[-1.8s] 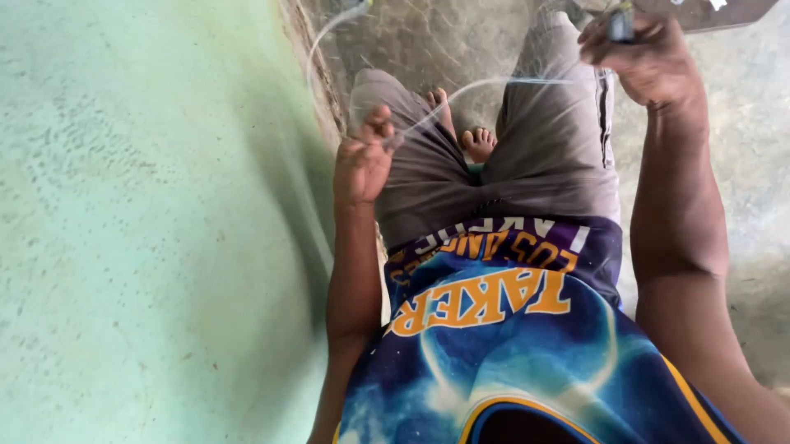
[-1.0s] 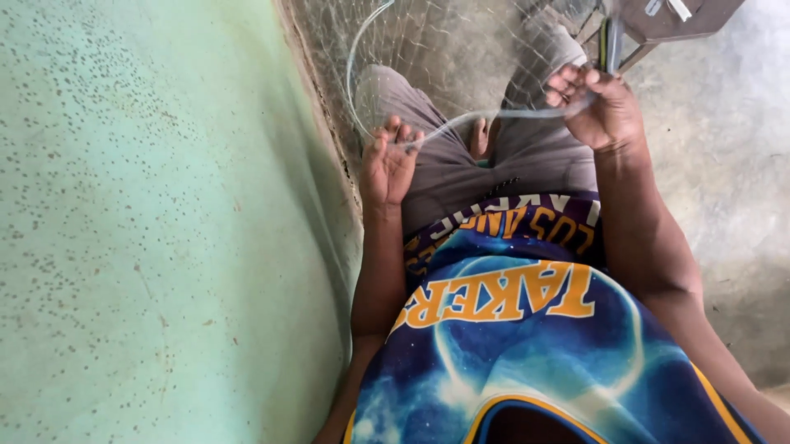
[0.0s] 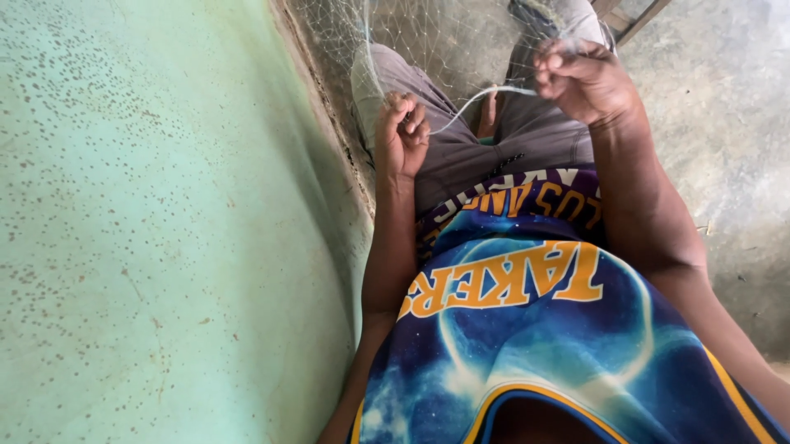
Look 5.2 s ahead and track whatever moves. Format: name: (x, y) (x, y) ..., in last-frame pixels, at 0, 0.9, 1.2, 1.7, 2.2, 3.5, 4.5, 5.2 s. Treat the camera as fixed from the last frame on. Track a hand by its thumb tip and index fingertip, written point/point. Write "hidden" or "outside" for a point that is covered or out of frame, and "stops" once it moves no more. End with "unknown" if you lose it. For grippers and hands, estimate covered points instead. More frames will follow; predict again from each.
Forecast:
fishing net with pale blue rope and weights: (444, 68) (451, 65) (451, 62) (462, 47) (463, 45) (454, 50) (468, 42) (466, 43)
left hand: (408, 105)/(399, 110) (407, 88)/(403, 96) (420, 91)/(407, 89) (425, 79)/(412, 82) (418, 76)/(412, 77) (422, 81)/(413, 82) (426, 66)/(427, 67) (419, 52)/(427, 49)
right hand: (547, 64)/(550, 61) (563, 27)/(559, 32) (563, 24)/(559, 30) (564, 20)/(560, 27) (565, 17)/(565, 31) (589, 11)/(580, 16) (578, 18)/(572, 22) (573, 18)/(567, 23)

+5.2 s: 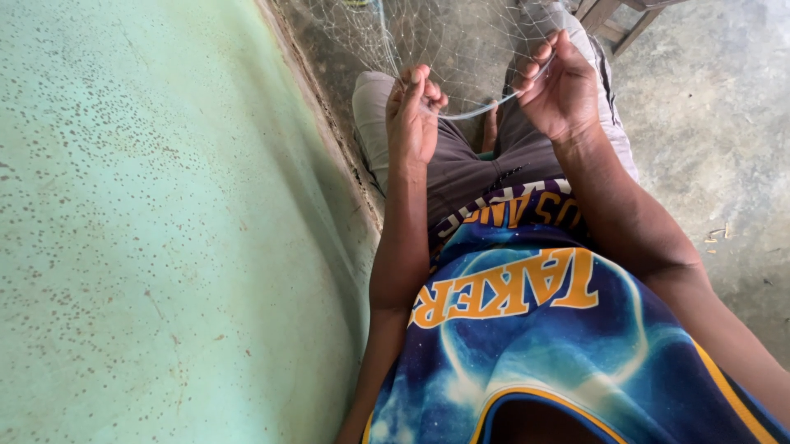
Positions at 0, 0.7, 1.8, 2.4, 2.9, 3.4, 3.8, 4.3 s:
fishing net with pale blue rope and weights: (459, 64) (456, 58) (399, 40) outside (407, 9) (390, 38) (357, 47) (370, 44)
small razor blade: hidden hidden hidden hidden hidden (505, 27) (415, 60) (437, 64)
left hand: (415, 75)/(423, 72) (410, 80)/(415, 72) (379, 93)/(389, 86) (388, 82)/(396, 77) (387, 85)/(397, 75) (384, 87)/(394, 84) (373, 87)/(386, 84) (365, 90)/(373, 82)
right hand: (559, 35)/(553, 40) (538, 34)/(531, 42) (607, 18)/(601, 24) outside outside (502, 19)/(511, 18) (416, 65)/(415, 62) (436, 65)/(434, 64)

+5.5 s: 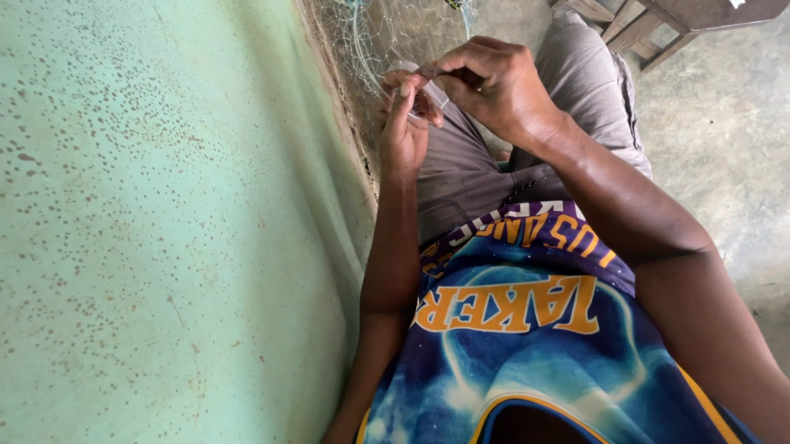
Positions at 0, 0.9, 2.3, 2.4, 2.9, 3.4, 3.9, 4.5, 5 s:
fishing net with pale blue rope and weights: (397, 39) (394, 44) (398, 43) (399, 43) (400, 43) (425, 41) (473, 56) (476, 66) (485, 70)
small razor blade: (428, 72) (426, 72) (425, 72) (425, 70) (425, 67) (498, 62) (610, 59) (611, 76) (590, 81)
left hand: (406, 88)/(421, 83) (408, 88)/(419, 85) (409, 88)/(419, 86) (409, 87)/(419, 85) (406, 88)/(417, 86) (391, 87)/(405, 88) (418, 80)/(424, 72) (429, 79)/(434, 65) (434, 79)/(432, 84)
right hand: (439, 74)/(437, 70) (438, 69)/(434, 75) (435, 68)/(435, 74) (435, 67)/(435, 74) (433, 64)/(434, 71) (506, 61)/(507, 64) (616, 62)/(610, 65) (615, 78)/(611, 84) (595, 85)/(591, 88)

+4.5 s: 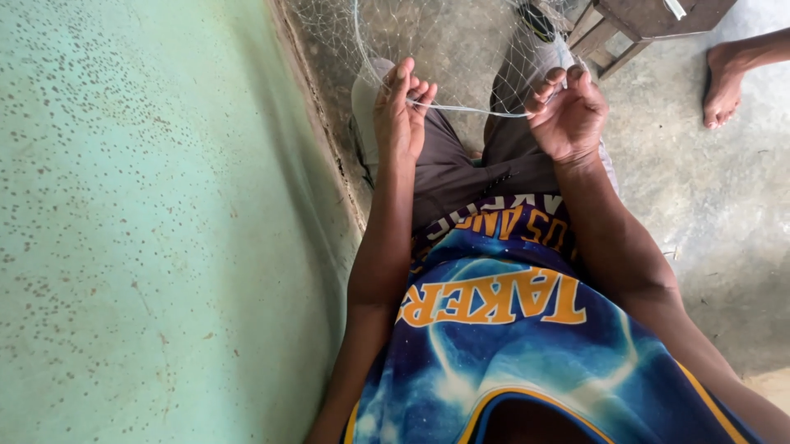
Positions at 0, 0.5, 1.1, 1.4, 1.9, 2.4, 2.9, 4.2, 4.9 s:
fishing net with pale blue rope and weights: (451, 62) (459, 65) (453, 70) (404, 56) (368, 59) (372, 59) (368, 60) (422, 53) (450, 58)
small razor blade: (575, 73) (556, 78) (548, 71) (524, 60) (426, 77) (406, 82) (406, 82) (506, 46) (550, 54)
left hand: (404, 74)/(409, 61) (410, 73)/(408, 78) (430, 87)/(410, 101) (421, 94)/(404, 113) (410, 102)/(404, 107) (408, 101)/(402, 102) (409, 102)/(403, 103) (391, 88)/(387, 92) (421, 82)/(413, 92)
right hand: (579, 75)/(576, 80) (561, 81)/(558, 84) (553, 73)/(551, 78) (524, 60)/(529, 67) (423, 80)/(425, 80) (409, 81)/(415, 81) (409, 79)/(416, 83) (512, 50)/(508, 50) (554, 61)/(551, 62)

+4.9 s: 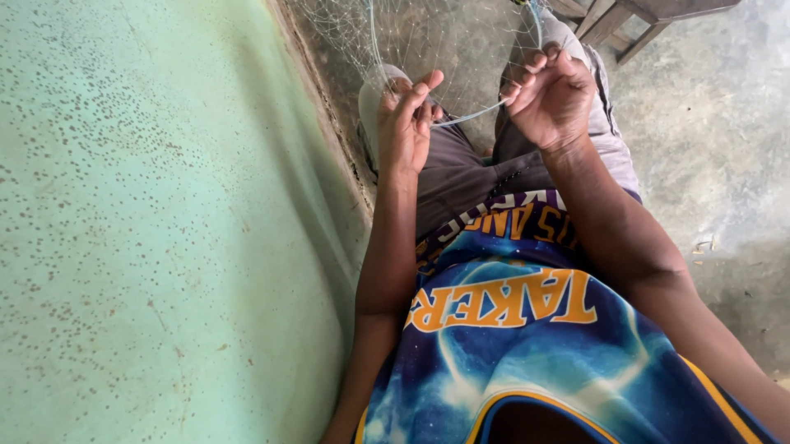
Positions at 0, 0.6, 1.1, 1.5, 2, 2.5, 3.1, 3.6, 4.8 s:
fishing net with pale blue rope and weights: (451, 62) (424, 53) (371, 40) (379, 41) (386, 44) (385, 52) (384, 55) (378, 64) (378, 69)
small razor blade: (552, 51) (515, 49) (470, 43) (425, 55) (429, 60) (432, 57) (430, 60) (427, 64) (428, 67)
left hand: (423, 87)/(415, 98) (425, 87)/(409, 103) (407, 77)/(398, 91) (419, 77)/(410, 92) (424, 78)/(412, 90) (419, 83)/(409, 99) (418, 86)/(411, 102) stops
right hand: (557, 56)/(553, 58) (516, 49)/(522, 58) (474, 50)/(471, 53) (428, 60)/(431, 56) (430, 59)/(435, 65) (434, 62)/(431, 69) (434, 62)/(433, 74) (431, 65)/(432, 83) (430, 67)/(430, 85)

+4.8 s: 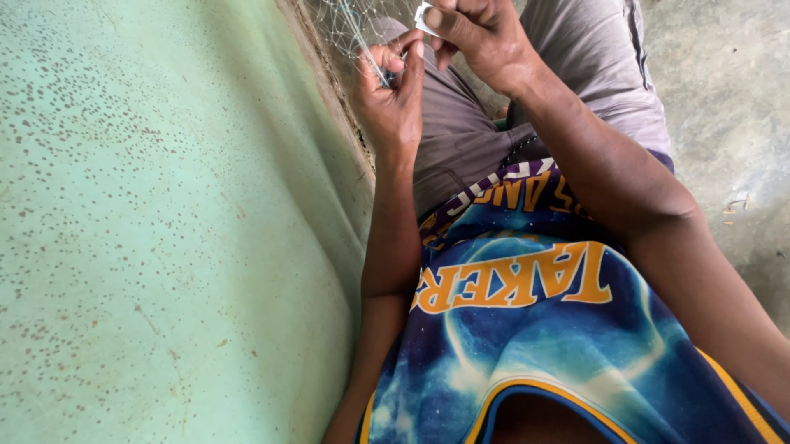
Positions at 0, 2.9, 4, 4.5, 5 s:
fishing net with pale blue rope and weights: (368, 25) outside outside outside outside
small razor blade: (426, 19) hidden outside stops
left hand: (415, 49)/(406, 67) (389, 44)/(376, 68) (390, 62)/(380, 72) (382, 67)/(365, 84) (364, 63)/(349, 83)
right hand: (427, 19)/(429, 40) outside unknown

